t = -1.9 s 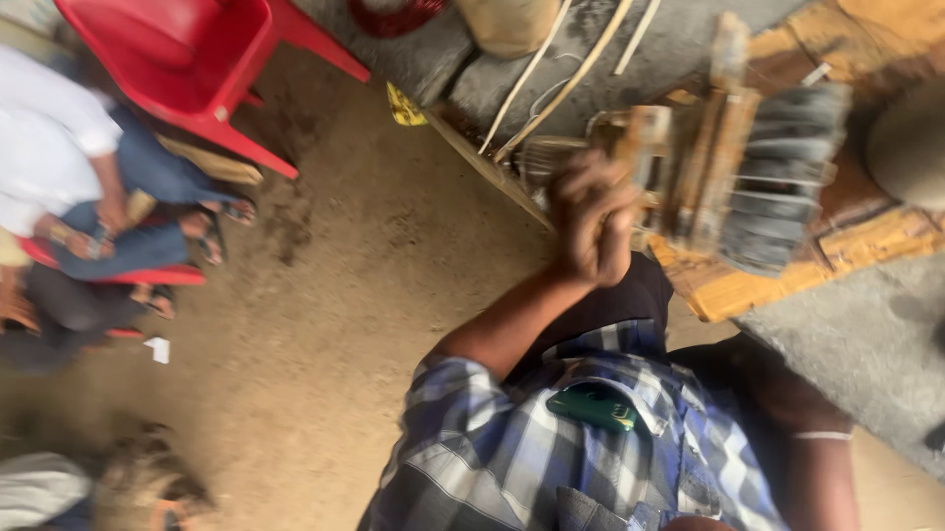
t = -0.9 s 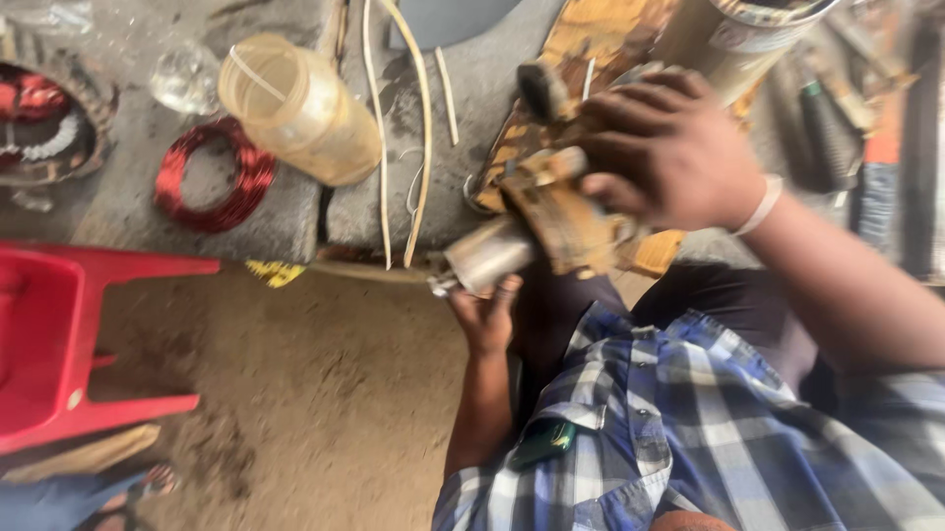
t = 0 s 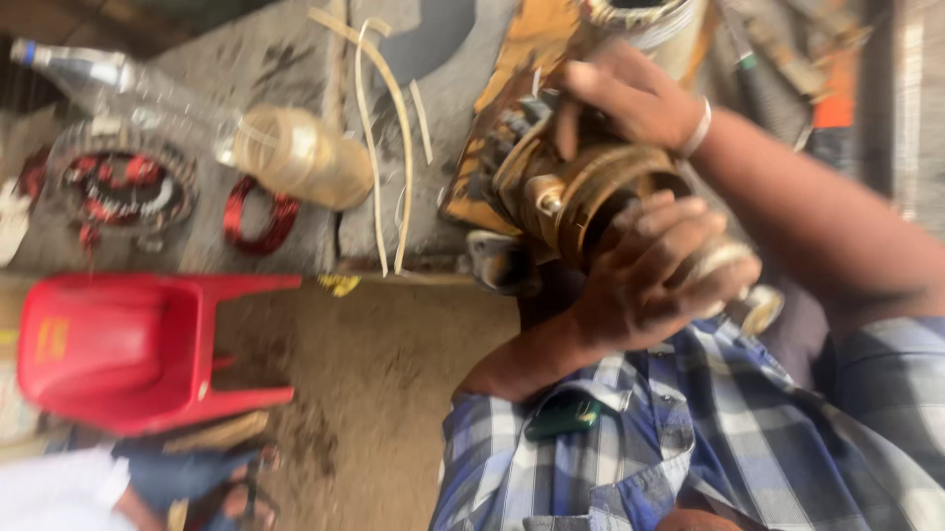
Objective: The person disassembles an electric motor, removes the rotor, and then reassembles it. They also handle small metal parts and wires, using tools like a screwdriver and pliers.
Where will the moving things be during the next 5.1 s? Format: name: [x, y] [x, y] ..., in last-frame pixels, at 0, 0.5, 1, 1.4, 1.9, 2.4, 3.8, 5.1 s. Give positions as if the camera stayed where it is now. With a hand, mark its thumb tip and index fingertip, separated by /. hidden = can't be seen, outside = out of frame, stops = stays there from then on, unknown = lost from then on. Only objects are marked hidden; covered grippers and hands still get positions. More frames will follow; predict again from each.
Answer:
rusty pump housing with steel rotor: [617, 211] [535, 164] [540, 177] [552, 161] [560, 170] [523, 164] [495, 178] hidden
left hand: [737, 280]/[742, 265] [496, 218]/[453, 87] [534, 264]/[555, 146] [589, 250]/[618, 161] [583, 254]/[609, 171] [343, 304]/[372, 292] [382, 225]/[388, 218] unknown
right hand: [583, 68]/[571, 136] [636, 64]/[523, 95] [673, 96]/[561, 135] [662, 125]/[628, 112] [666, 257]/[657, 230] [677, 191]/[670, 171] [652, 282]/[643, 272] [651, 272]/[642, 263]

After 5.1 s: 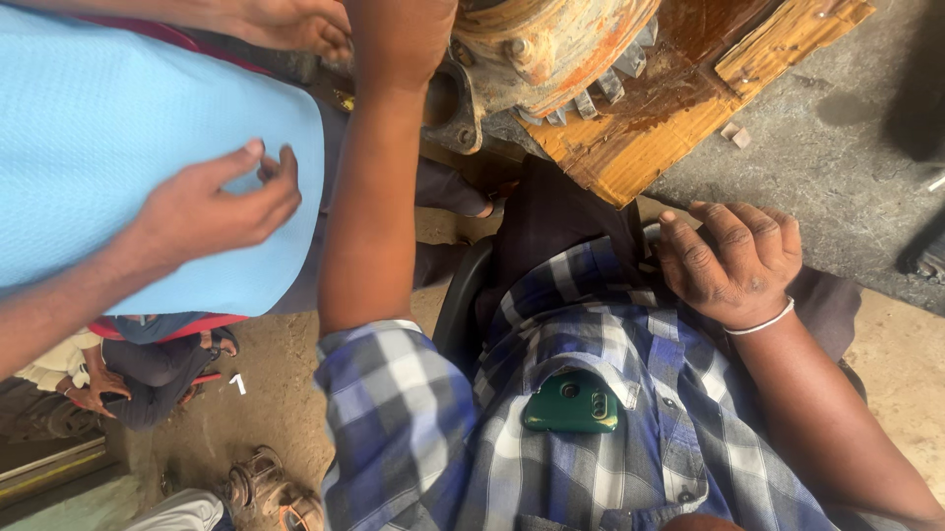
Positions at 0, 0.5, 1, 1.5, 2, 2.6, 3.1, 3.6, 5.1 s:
right hand: [674, 229]/[668, 216] [691, 215]/[685, 206] [758, 205]/[789, 174] [740, 215]/[782, 187] [746, 226]/[778, 211] [748, 218]/[764, 205] [799, 218]/[818, 203] [867, 225]/[898, 204] [776, 177]/[805, 157]

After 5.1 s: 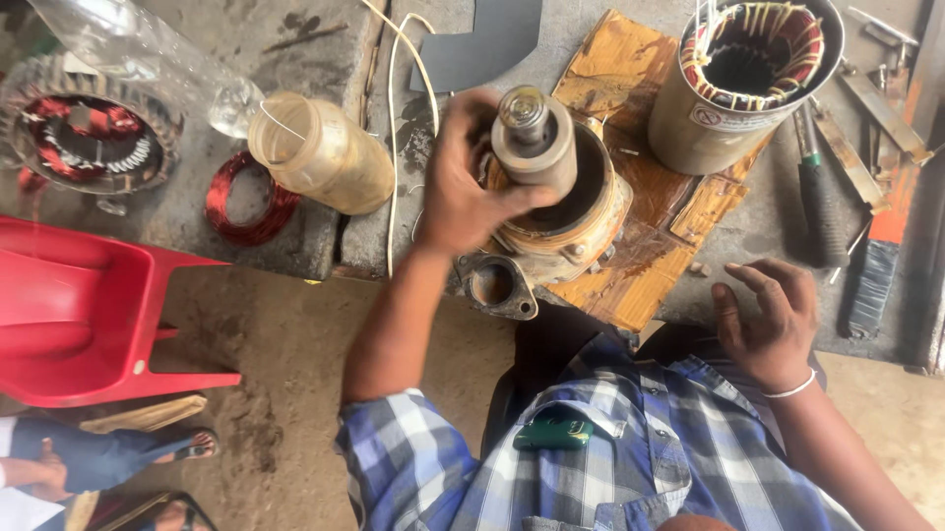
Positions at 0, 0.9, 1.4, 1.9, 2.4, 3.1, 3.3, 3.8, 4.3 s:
left hand: [556, 201]/[515, 108] [533, 195]/[512, 80] [523, 184]/[494, 92] [530, 217]/[459, 146] [573, 244]/[487, 176] [556, 251]/[445, 164] [507, 242]/[390, 146] [563, 244]/[458, 135] [515, 200]/[502, 33]

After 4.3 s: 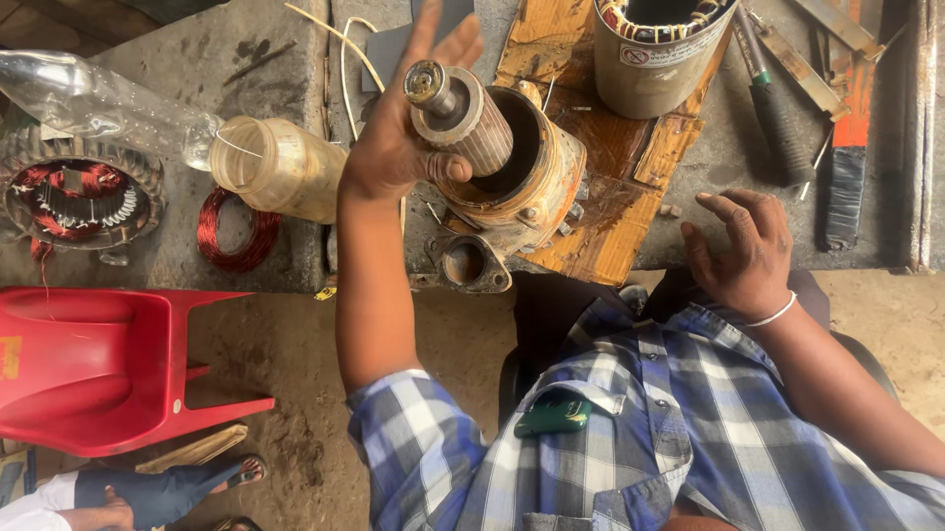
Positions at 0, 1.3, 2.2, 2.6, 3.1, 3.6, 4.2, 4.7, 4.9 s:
rusty pump housing with steel rotor: [495, 159] [497, 159] [497, 159] [497, 159] [477, 174] [466, 193] [499, 158] stops
left hand: [465, 177]/[424, 16] [434, 214]/[341, 139] [383, 283]/[396, 179] [276, 174]/[288, 88] [256, 173]/[307, 59] [229, 142]/[307, 40] [562, 349]/[612, 282] [536, 369]/[559, 325] [538, 356]/[558, 317]
right hand: [688, 226]/[705, 198] [691, 223]/[709, 202] [707, 222]/[716, 194] [679, 234]/[691, 205] [666, 267]/[675, 237] [656, 265]/[666, 226] [692, 235]/[699, 202] [694, 240]/[718, 195] [692, 240]/[721, 188]

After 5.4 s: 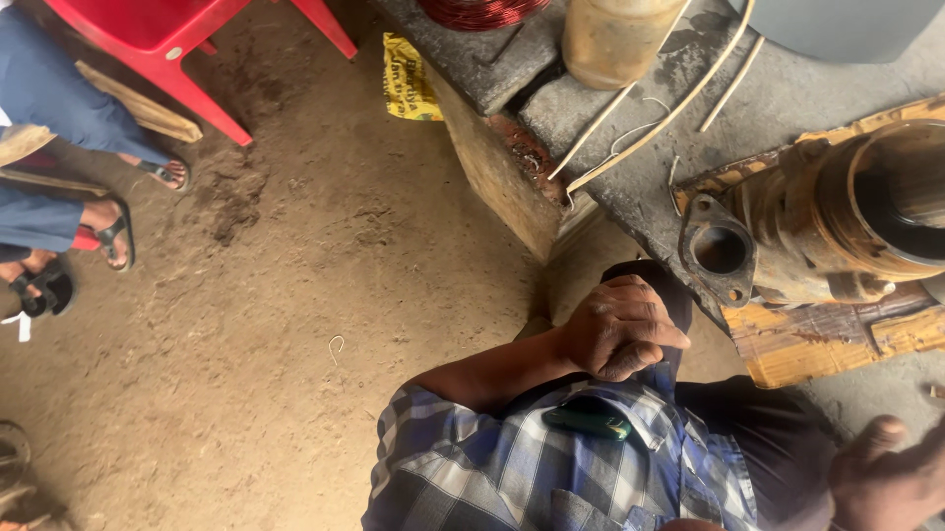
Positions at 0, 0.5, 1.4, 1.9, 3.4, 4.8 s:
rusty pump housing with steel rotor: [856, 207] [856, 207] [796, 189] outside [783, 175] [774, 175]
left hand: [661, 358]/[684, 341] [687, 365]/[705, 350] outside [808, 274]/[870, 162] outside outside
right hand: [885, 421]/[934, 401] [870, 408]/[923, 386] [834, 397]/[883, 378] [838, 401]/[891, 379] [830, 395]/[889, 374] [793, 390]/[848, 370]

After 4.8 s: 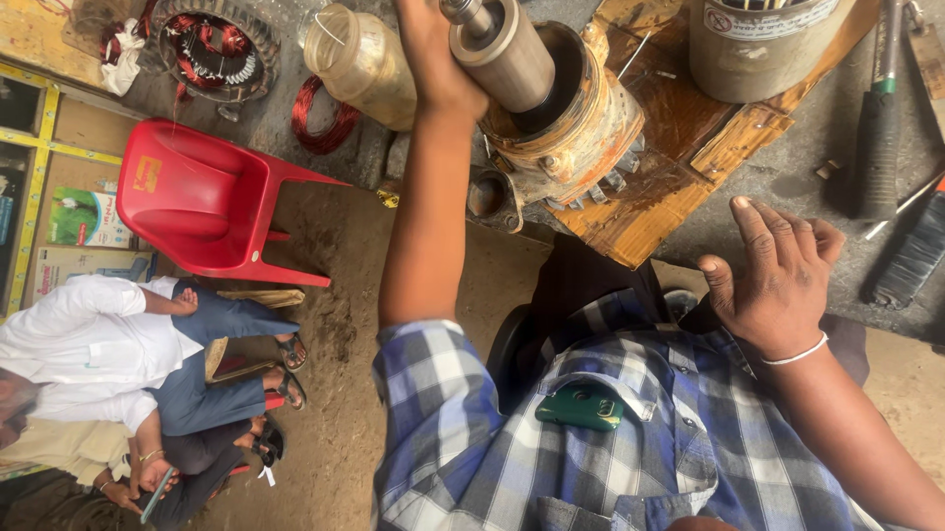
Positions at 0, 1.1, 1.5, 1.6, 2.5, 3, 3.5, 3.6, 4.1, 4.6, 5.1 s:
left hand: outside [430, 202]/[461, 184] [423, 170]/[451, 139] [425, 168]/[474, 132] [387, 57]/[483, 43] [437, 93]/[449, 95] [433, 112]/[448, 95] [437, 123]/[456, 100] [469, 124]/[481, 100] [467, 126]/[468, 118] [471, 101]/[448, 14]
right hand: [698, 252]/[742, 205] [743, 247]/[788, 196] [753, 239]/[803, 188] [751, 238]/[801, 187] [759, 239]/[804, 200] [760, 252]/[792, 217] [752, 257]/[781, 224] [750, 258]/[778, 223] [740, 252]/[770, 218] [689, 298]/[687, 286] [676, 277]/[668, 262]

